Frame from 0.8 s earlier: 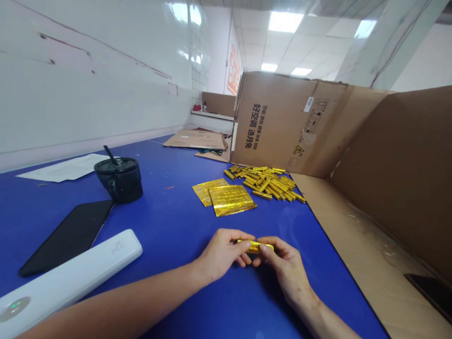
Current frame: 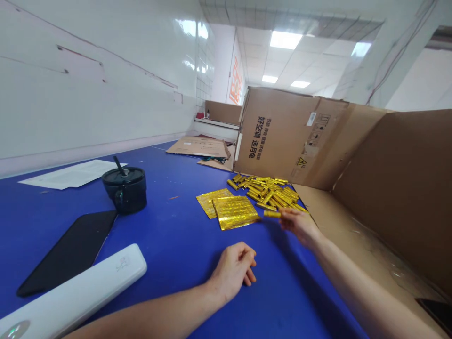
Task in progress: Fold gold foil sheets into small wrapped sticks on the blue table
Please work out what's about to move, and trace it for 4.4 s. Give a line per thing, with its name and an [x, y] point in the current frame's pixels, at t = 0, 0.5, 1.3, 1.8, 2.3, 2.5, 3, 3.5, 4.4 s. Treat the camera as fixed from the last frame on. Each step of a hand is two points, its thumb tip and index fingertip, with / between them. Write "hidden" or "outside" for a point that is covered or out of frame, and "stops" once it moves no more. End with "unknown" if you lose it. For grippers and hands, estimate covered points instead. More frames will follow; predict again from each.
gold foil sheet with tan paper back: [236, 211] [234, 212] [235, 209] [279, 248] [287, 271] [282, 264] [273, 284] [275, 286] [281, 274]
left hand: [256, 251]/[255, 258] [255, 256]/[257, 261] [256, 257]/[257, 263] [259, 283]/[266, 240] [259, 272]/[259, 282] [260, 272]/[257, 281] [256, 268]/[251, 242] [259, 274]/[253, 274] [254, 252]/[250, 257]
right hand: [280, 214]/[281, 210] [252, 211]/[251, 211] [247, 221]/[246, 224] [285, 263]/[286, 265] [302, 281]/[297, 271] [300, 269]/[304, 238] [294, 277]/[294, 289] [297, 271]/[294, 277] [306, 268]/[294, 261]

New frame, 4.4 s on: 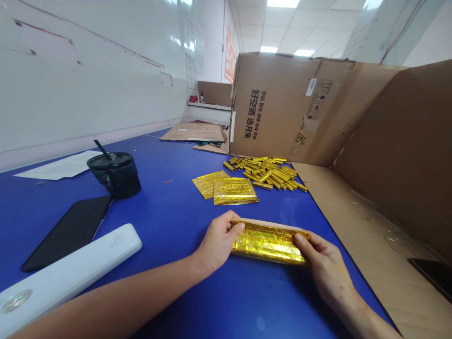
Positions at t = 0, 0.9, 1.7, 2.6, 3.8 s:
gold foil sheet with tan paper back: [268, 242] [267, 245] [262, 249] [262, 248] [264, 238]
left hand: [244, 225]/[240, 230] [243, 226]/[246, 221] [284, 326]/[278, 257] [283, 323]/[274, 250] [267, 290]/[264, 237]
right hand: [295, 237]/[285, 231] [291, 232]/[293, 248] [287, 238]/[288, 249] [265, 275]/[265, 237] [270, 249]/[267, 222]

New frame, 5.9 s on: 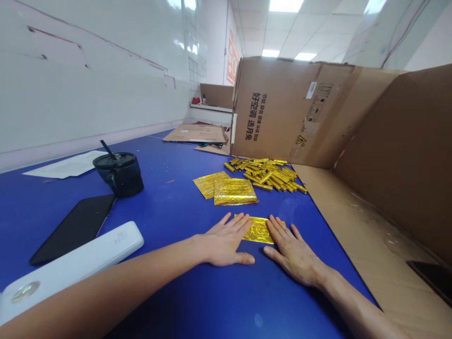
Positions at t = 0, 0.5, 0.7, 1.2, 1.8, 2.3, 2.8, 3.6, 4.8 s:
gold foil sheet with tan paper back: [258, 230] [263, 227] [261, 228] [258, 228] [260, 227] [262, 228] [258, 225] [267, 229] [260, 226]
left hand: [257, 264]/[254, 223] [257, 286]/[258, 233] [257, 286]/[258, 234] [255, 268]/[253, 228] [285, 258]/[277, 219] unknown
right hand: [266, 249]/[266, 223] [244, 234]/[248, 212] [237, 248]/[239, 220] unknown

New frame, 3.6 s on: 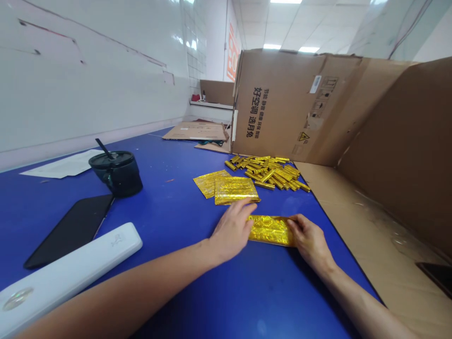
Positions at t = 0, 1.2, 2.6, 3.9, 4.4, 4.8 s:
gold foil sheet with tan paper back: [270, 230] [262, 226] [260, 218] [257, 212] [261, 219] [263, 221]
left hand: [253, 224]/[258, 207] [261, 248]/[252, 216] [261, 246]/[253, 234] [241, 221]/[245, 223] stops
right hand: [288, 221]/[285, 225] [271, 245]/[271, 219] [279, 236]/[278, 230] [278, 235]/[274, 228] [281, 226]/[282, 236] [281, 228]/[282, 236]

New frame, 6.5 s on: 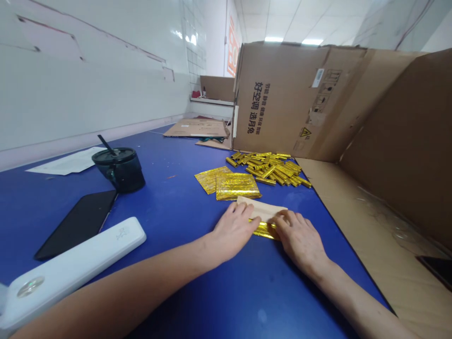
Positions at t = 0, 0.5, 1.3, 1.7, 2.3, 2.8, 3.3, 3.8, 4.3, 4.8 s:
gold foil sheet with tan paper back: [263, 218] [265, 217] [266, 221] [269, 221] [260, 236] [260, 235] [260, 234] [261, 238] stops
left hand: [251, 224]/[256, 220] [250, 230]/[252, 233] [261, 245]/[256, 215] [262, 239]/[259, 215] [262, 248]/[254, 210] unknown
right hand: [279, 228]/[274, 223] [277, 237]/[266, 232] [264, 250]/[256, 247] [263, 258]/[262, 257] [264, 244]/[256, 233] unknown

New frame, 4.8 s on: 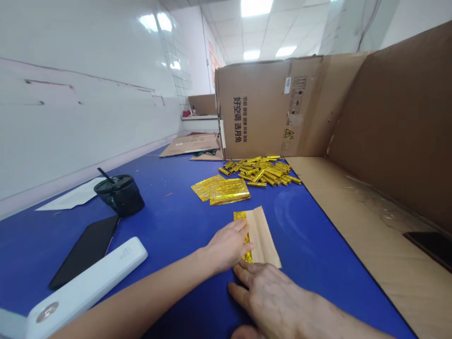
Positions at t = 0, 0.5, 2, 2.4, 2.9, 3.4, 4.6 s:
gold foil sheet with tan paper back: [255, 237] [266, 256] [254, 233] [254, 228] [253, 229] [251, 230] [249, 229]
left hand: [254, 245]/[251, 227] [263, 253]/[270, 242] [248, 260]/[244, 222] [241, 227]/[243, 237] [240, 232]/[240, 235] [240, 234]/[249, 225] [264, 275]/[254, 231]
right hand: outside/[238, 301] [258, 235]/[249, 226] [275, 247]/[265, 230] [270, 228]/[270, 239] [267, 229]/[273, 234] [267, 230]/[265, 226] [268, 234]/[260, 227]

